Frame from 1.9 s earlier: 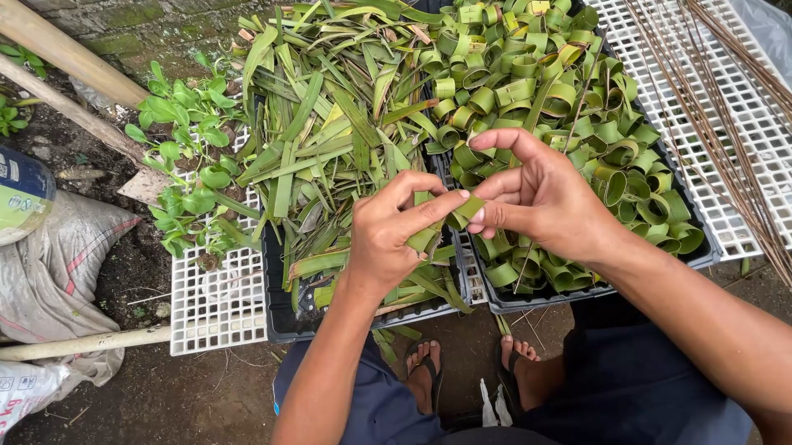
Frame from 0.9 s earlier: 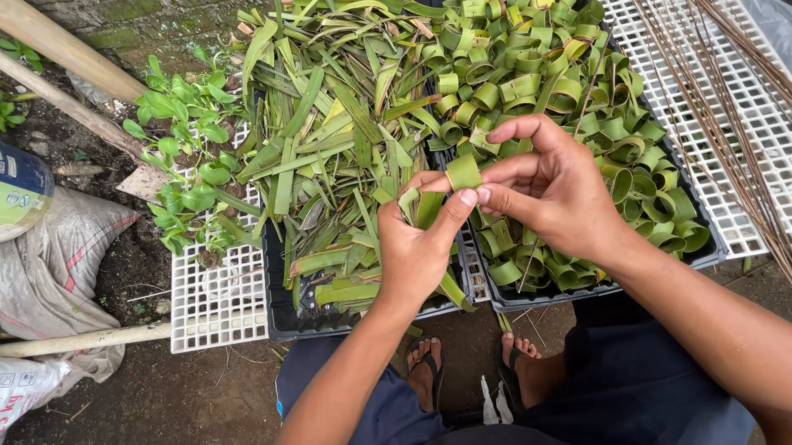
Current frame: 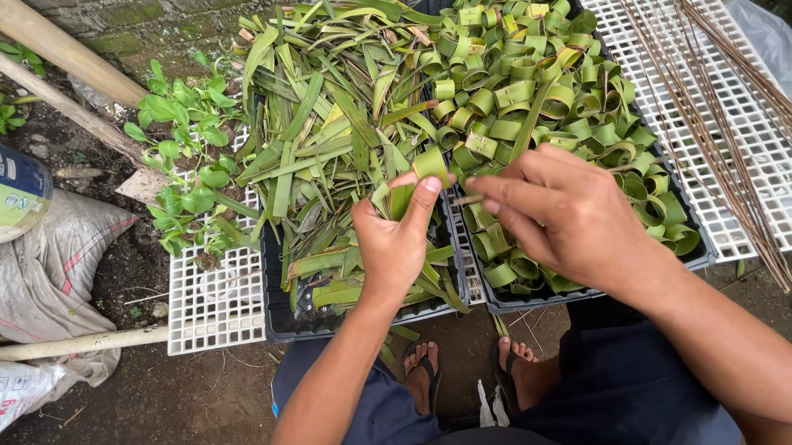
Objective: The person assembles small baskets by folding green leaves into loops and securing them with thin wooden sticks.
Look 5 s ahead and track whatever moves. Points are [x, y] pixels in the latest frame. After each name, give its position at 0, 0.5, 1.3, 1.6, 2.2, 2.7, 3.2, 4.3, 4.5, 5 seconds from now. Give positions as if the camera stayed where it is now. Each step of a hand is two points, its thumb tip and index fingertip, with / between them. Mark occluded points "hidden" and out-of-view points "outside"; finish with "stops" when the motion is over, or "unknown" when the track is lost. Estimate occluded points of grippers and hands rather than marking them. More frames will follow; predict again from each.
green leaf strip loop: [429, 164] [436, 169] [447, 175] [453, 181] [449, 170] [451, 176] [458, 186] [458, 183] [458, 185] [405, 158]
thin wooden stick: [594, 198] [629, 220] [615, 248] [607, 248] [609, 211] [603, 180] [593, 178] [614, 178] [618, 182] [618, 271]
bunch of green leaf strips: [392, 200] [399, 212] [420, 230] [430, 232] [405, 212] [400, 206] [403, 211] [413, 216] [417, 215] [411, 198]
left hand: [436, 181]/[441, 172] [439, 190]/[440, 194] [436, 194]/[446, 177] [444, 199]/[454, 182] [432, 185]/[439, 172] [440, 191]/[447, 178] [449, 200]/[451, 193] [461, 210]/[454, 185] [461, 210]/[453, 194] [411, 174]/[414, 167]
right hand: [485, 202]/[471, 179] [483, 194]/[469, 180] [474, 195]/[458, 196] [474, 195]/[460, 199] [479, 184]/[466, 188] [475, 182]/[467, 191] [469, 196]/[470, 200] [472, 197]/[479, 192] [468, 205]/[476, 196] [472, 214]/[460, 210]

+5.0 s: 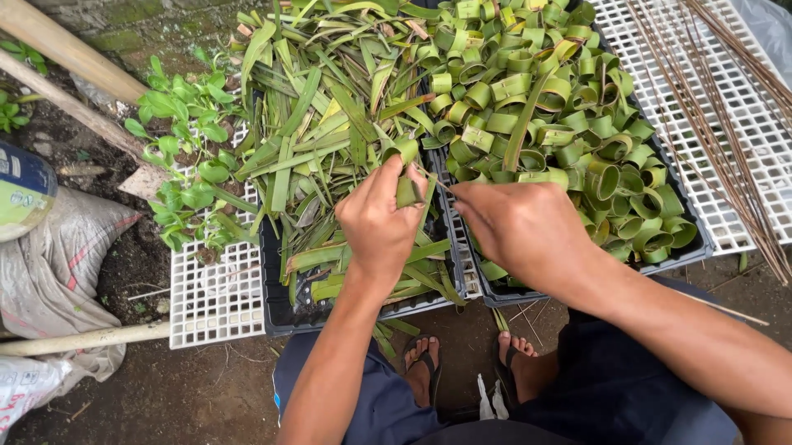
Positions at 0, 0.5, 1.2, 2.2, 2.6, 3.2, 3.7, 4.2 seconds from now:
green leaf strip loop: [401, 151] [426, 128] hidden hidden hidden hidden hidden hidden
thin wooden stick: [613, 262] hidden hidden [512, 132] stops
green leaf strip loop: hidden hidden hidden [455, 162] [444, 182] [416, 177] [434, 186] [438, 192]
bunch of green leaf strips: [407, 192] [422, 175] [410, 146] [389, 191] [383, 191] [355, 179] [388, 206] [396, 225]
left hand: [407, 167]/[410, 161] [431, 143]/[433, 129] [457, 145]/[464, 135] [362, 143]/[415, 160] [437, 184]/[439, 191] [410, 167]/[409, 159] [419, 176]/[425, 151] [413, 179]/[428, 171]
right hand: [467, 206]/[456, 203] [516, 131]/[521, 152] [552, 112]/[519, 122] [503, 129]/[509, 141] [496, 133]/[500, 93] [425, 243]/[421, 236] [443, 200]/[451, 142] [471, 190]/[457, 138]

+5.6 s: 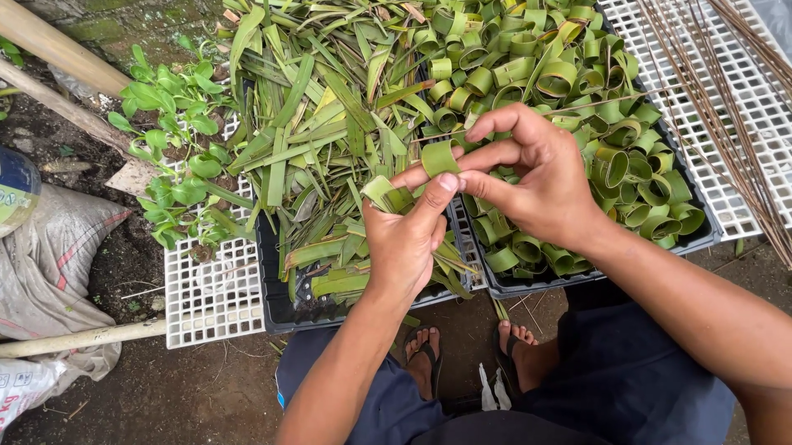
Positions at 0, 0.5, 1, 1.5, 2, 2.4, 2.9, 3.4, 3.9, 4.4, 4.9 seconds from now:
thin wooden stick: [548, 114] [548, 114] [548, 114] [529, 126] [520, 133] [539, 150] [580, 188] [582, 219] [594, 175] [580, 150] [568, 148]
green leaf strip loop: [438, 158] [450, 151] [333, 125] [376, 137] [375, 140] [395, 145] [412, 150] [433, 163] [433, 148] [442, 157] [433, 166]
bunch of green leaf strips: [387, 194] [395, 181] [291, 170] [331, 175] [330, 178] [352, 184] [371, 196] [414, 225] [382, 194] [385, 194] [378, 190]
left hand: [449, 179]/[439, 169] [458, 176]/[456, 165] [342, 138]/[350, 160] [383, 148]/[380, 162] [383, 153]/[372, 187] [404, 161]/[406, 178] [421, 168]/[421, 175] [433, 183]/[436, 172] [423, 168]/[421, 154] [429, 175]/[440, 174] [420, 179]/[427, 188]
right hand: [453, 181]/[469, 139] [460, 173]/[483, 138] [487, 123]/[488, 116] [431, 181]/[431, 173] [459, 201]/[451, 203] [478, 143]/[453, 143] [458, 166]/[456, 162] [460, 170]/[457, 175] [460, 159]/[460, 161] [448, 171]/[465, 174] [450, 182]/[456, 171]

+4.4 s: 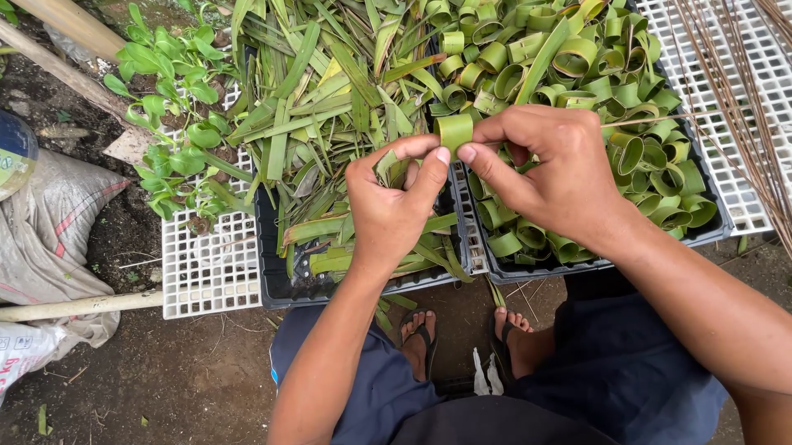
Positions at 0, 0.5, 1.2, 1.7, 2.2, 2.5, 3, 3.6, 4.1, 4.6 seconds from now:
thin wooden stick: [609, 125] [598, 123] [615, 131] [613, 210] [727, 88] [696, 46] outside [601, 19] [555, 39] [555, 39]
green leaf strip loop: [454, 132] [445, 142] [452, 139] [401, 111] [479, 36] outside hidden hidden hidden hidden
bunch of green leaf strips: [392, 169] [385, 165] [406, 177] [409, 158] [489, 100] [510, 1] [493, 61] [325, 93] [371, 153] [354, 157]
left hand: [440, 151]/[451, 151] [430, 155]/[437, 165] [454, 162]/[454, 155] [411, 124]/[406, 124] [482, 64]/[486, 58] outside [515, 76]/[499, 73] [387, 92]/[390, 83] [331, 89]/[406, 91] [292, 105]/[369, 95]
right hand: [460, 147]/[477, 152] [461, 160]/[468, 149] [464, 162]/[471, 151] [465, 159]/[456, 148] [549, 63]/[561, 74] outside/[708, 12] [622, 36]/[641, 44] [572, 40]/[569, 65] [503, 142]/[480, 150] [419, 233]/[418, 183]

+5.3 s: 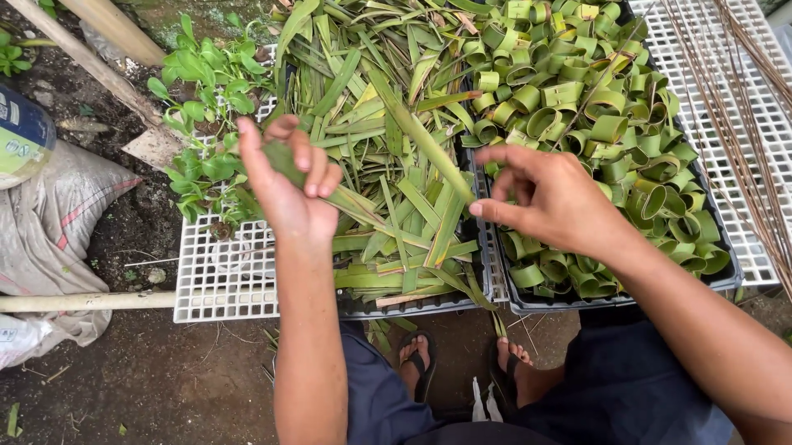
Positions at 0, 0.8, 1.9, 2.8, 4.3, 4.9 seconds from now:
green leaf strip loop: hidden hidden hidden [554, 148] [456, 153] [475, 188]
bunch of green leaf strips: [309, 179] [295, 186] [475, 223] [443, 185] [394, 174] [428, 202]
narrow pale leaf strip: [421, 136] [445, 128] stops
tapered olive leaf strip: hidden [476, 235] [414, 133] stops
left hand: [235, 126]/[292, 121] [224, 131]/[271, 134] [496, 182]/[506, 217] [486, 197]/[487, 184] [450, 172]/[436, 139] [458, 172]/[477, 160]
right hand: [483, 214]/[477, 172] [523, 249]/[526, 254] [488, 181]/[487, 176] [603, 85]/[622, 77] [478, 210]/[467, 202] [482, 204]/[491, 155]

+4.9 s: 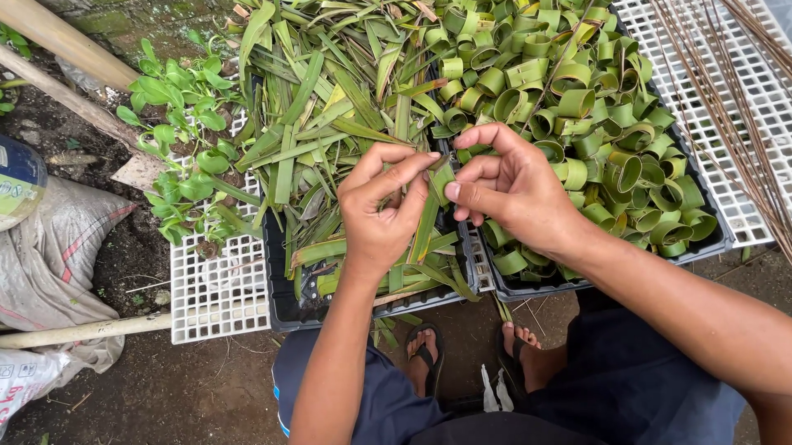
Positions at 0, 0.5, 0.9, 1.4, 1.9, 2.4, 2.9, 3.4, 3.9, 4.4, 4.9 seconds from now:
green leaf strip loop: [442, 180] [448, 183] [455, 184] [444, 174] [451, 159] [443, 158] [437, 153] [441, 158] [442, 155] [454, 156] [421, 145]
bunch of green leaf strips: [394, 200] [399, 204] [412, 217] [376, 203] [386, 193] [380, 188] [379, 194] [383, 197] [382, 197] [401, 202] [377, 189]
left hand: [422, 166]/[436, 153] [426, 171]/[446, 155] [422, 179]/[450, 167] [420, 177]/[424, 157] [440, 176]/[444, 169] [434, 171]/[439, 162] [436, 171]/[441, 179] [442, 176]/[444, 171] [443, 178]/[437, 174] [459, 179]/[461, 168] [420, 166]/[424, 154]
right hand: [452, 195]/[456, 145] [456, 185]/[452, 181] [462, 181]/[452, 180] [460, 184]/[456, 172] [464, 181]/[461, 162] [460, 180]/[450, 143] [451, 179]/[454, 148] [449, 186]/[455, 176] [453, 184]/[455, 169] [463, 183]/[465, 169] [484, 207]/[488, 211]

